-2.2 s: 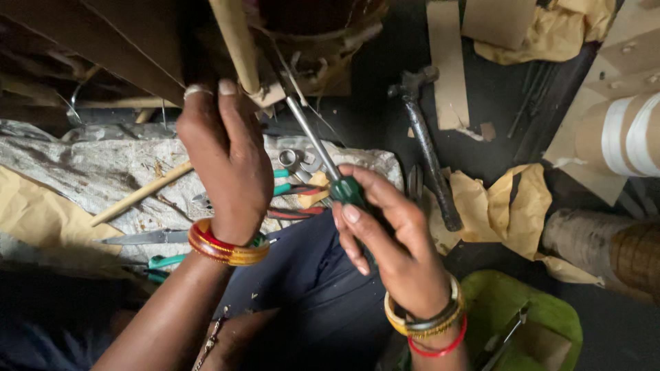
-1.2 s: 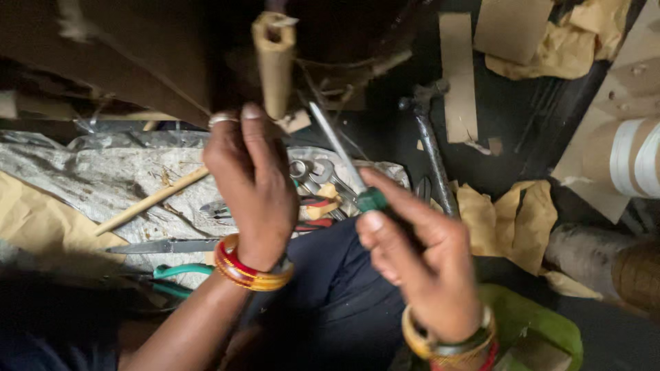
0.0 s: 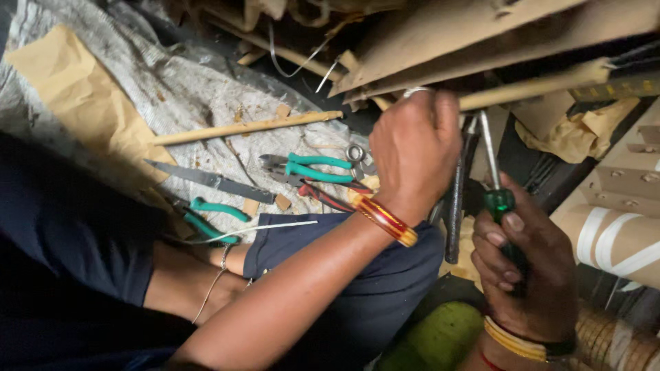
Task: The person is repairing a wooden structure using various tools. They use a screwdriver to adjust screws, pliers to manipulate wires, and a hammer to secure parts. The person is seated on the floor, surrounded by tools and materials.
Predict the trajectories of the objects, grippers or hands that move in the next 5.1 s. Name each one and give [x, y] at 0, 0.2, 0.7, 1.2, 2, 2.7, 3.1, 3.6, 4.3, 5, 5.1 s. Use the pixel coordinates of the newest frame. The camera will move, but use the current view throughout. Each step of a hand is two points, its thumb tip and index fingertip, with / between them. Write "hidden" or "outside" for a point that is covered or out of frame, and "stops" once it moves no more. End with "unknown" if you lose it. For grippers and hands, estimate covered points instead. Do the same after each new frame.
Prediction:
green-handled screwdriver: [498, 196] [507, 210] [534, 214] [537, 218] [222, 217] stops
red-handled pliers: [325, 194] [325, 194] [325, 194] [325, 194] [313, 202] [367, 240] [390, 238] [378, 203] [391, 185] [369, 182] [389, 169]
left hand: [444, 89]/[433, 115] [447, 98]/[434, 121] [443, 102]/[430, 125] [443, 106]/[421, 128] [292, 159]/[296, 130] [386, 126]/[435, 122] [398, 120]/[425, 120] [387, 132]/[417, 116] [389, 142]/[414, 125] [400, 134]/[401, 123] [403, 132]/[414, 116]
right hand: [516, 221]/[493, 178] [514, 232]/[496, 192] [533, 230]/[520, 191] [523, 245]/[521, 198] [324, 216]/[338, 205] [362, 221]/[363, 204] [398, 225]/[392, 201] [397, 203]/[380, 187] [393, 187]/[387, 175] [370, 195]/[372, 178] [390, 173]/[390, 158]

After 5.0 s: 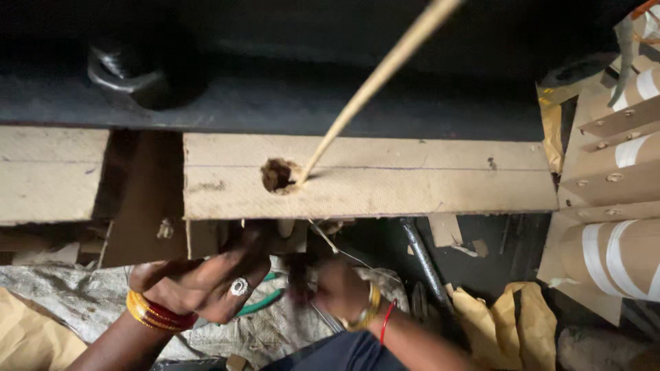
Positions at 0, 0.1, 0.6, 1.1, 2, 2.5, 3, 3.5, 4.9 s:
red-handled pliers: [299, 289] [311, 270] [312, 278] [309, 264] [335, 241] stops
teal-handled combination pliers: [262, 297] [262, 297] [262, 297] [262, 297] [262, 297] [262, 297] [262, 297] [262, 297] [166, 333]
left hand: [261, 263]/[257, 253] [258, 263]/[262, 244] [255, 249]/[246, 275] unknown
right hand: [301, 304]/[302, 282] [311, 274]/[310, 256] [310, 294]/[309, 274] [296, 294]/[303, 268] [325, 238]/[333, 210] [279, 235]/[288, 218] [263, 233]/[268, 227] [258, 272]/[258, 261] [155, 353]/[167, 340]

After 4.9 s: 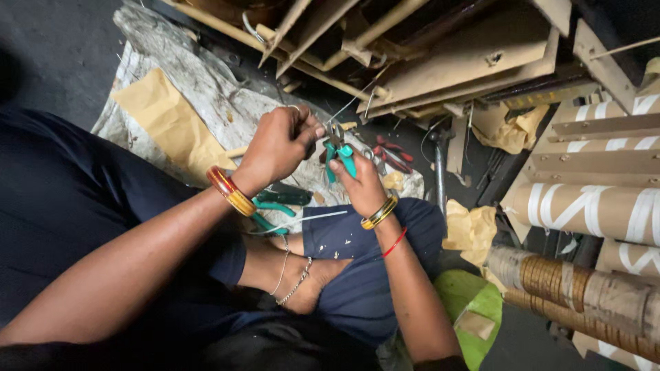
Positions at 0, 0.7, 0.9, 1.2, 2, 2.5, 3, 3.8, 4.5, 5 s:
teal-handled combination pliers: [338, 155] [381, 197] [382, 206] [380, 202] [343, 189] [336, 187] [333, 189] [317, 182] stops
long white insulation sleeve: [299, 221] hidden hidden hidden [288, 205] [286, 210] [288, 217] hidden hidden [308, 159]
short white sleeve piece: hidden hidden hidden hidden hidden hidden hidden [346, 172] [354, 187] [363, 173]
thin coil lead wire: [349, 103] [349, 103] [349, 103] [349, 103] [349, 103] [349, 103] [349, 103] [349, 103] [393, 80] [370, 78]
left hand: [321, 129]/[314, 134] [320, 226]/[317, 225] [321, 223]/[322, 220] [315, 179]/[332, 174] [316, 171]/[342, 153] [314, 181]/[341, 167] [319, 186]/[346, 163] [318, 182]/[333, 169] [379, 94]/[383, 87] [378, 81]/[375, 82]
right hand: [331, 164]/[331, 161] [365, 196]/[363, 198] [367, 208]/[368, 205] [369, 200]/[365, 199] [332, 200]/[327, 180] [331, 196]/[336, 174] [330, 198]/[330, 174] [355, 159]/[348, 154] [354, 171]/[352, 165] [365, 164]/[363, 155]

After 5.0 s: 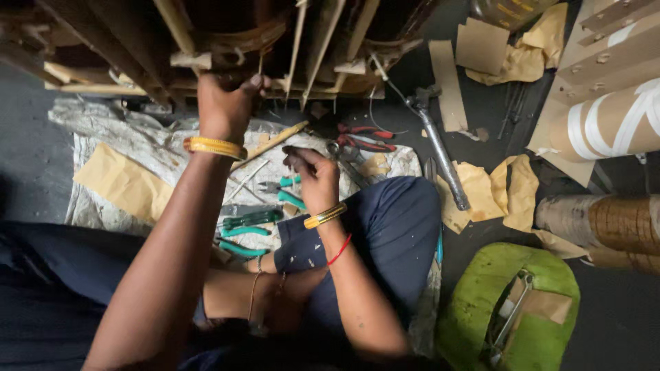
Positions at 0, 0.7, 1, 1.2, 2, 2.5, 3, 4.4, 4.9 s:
short white sleeve piece: [294, 168] [272, 166] [275, 164] [273, 163] [273, 115] [267, 102] [270, 95] [270, 66] [264, 63]
thin coil lead wire: [260, 74] [261, 72] [260, 73] [260, 73] [269, 69] [265, 73] [263, 65] [277, 92] [278, 96]
left hand: [259, 75]/[259, 76] [259, 78]/[268, 84] [258, 79]/[266, 84] [257, 78]/[265, 85] [265, 77]/[267, 78] [266, 83]/[268, 85] [266, 73]/[273, 79] [263, 83]/[254, 79] [264, 78]/[262, 72]
right hand: [292, 159]/[287, 150] [269, 157]/[267, 149] [271, 154]/[271, 147] [269, 153]/[269, 146] [270, 96]/[283, 100] [266, 110]/[272, 103] [270, 114]/[268, 112] [276, 126]/[270, 122] [290, 109]/[288, 111]

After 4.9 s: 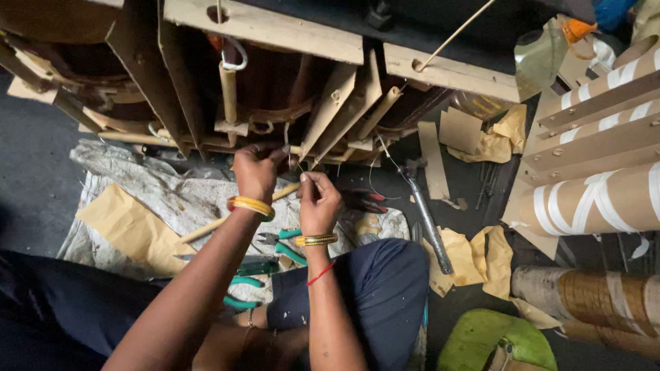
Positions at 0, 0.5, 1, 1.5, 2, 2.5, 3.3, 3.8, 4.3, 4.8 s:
thin coil lead wire: [297, 165] [295, 165] [286, 154] [286, 158] [287, 162] [287, 151] [296, 163] [287, 153] [290, 152] [287, 159]
left hand: [286, 148]/[284, 143] [287, 158]/[281, 149] [282, 151]/[279, 146] [279, 150]/[273, 147] [280, 151]/[282, 151] [283, 162]/[277, 149] [288, 156]/[293, 156] [284, 155]/[279, 154] [294, 160]/[278, 153] [287, 157]/[293, 159]
right hand: [305, 176]/[303, 178] [301, 174]/[302, 173] [311, 166]/[307, 165] [338, 159]/[340, 157] [338, 159]/[338, 154] [337, 158]/[336, 157] stops

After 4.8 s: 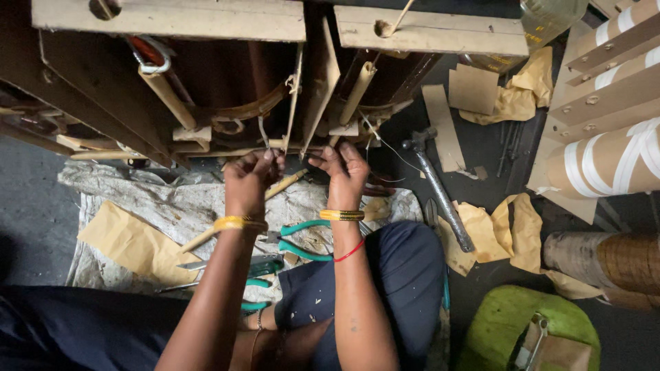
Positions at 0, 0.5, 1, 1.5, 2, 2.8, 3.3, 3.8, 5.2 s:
left hand: [270, 149]/[278, 151] [265, 144]/[263, 148] [274, 155]/[264, 142] [270, 150]/[276, 155] [268, 150]/[259, 155] [270, 149]/[270, 148] [271, 147]/[270, 148] [276, 161]/[258, 148] [279, 157]/[270, 148]

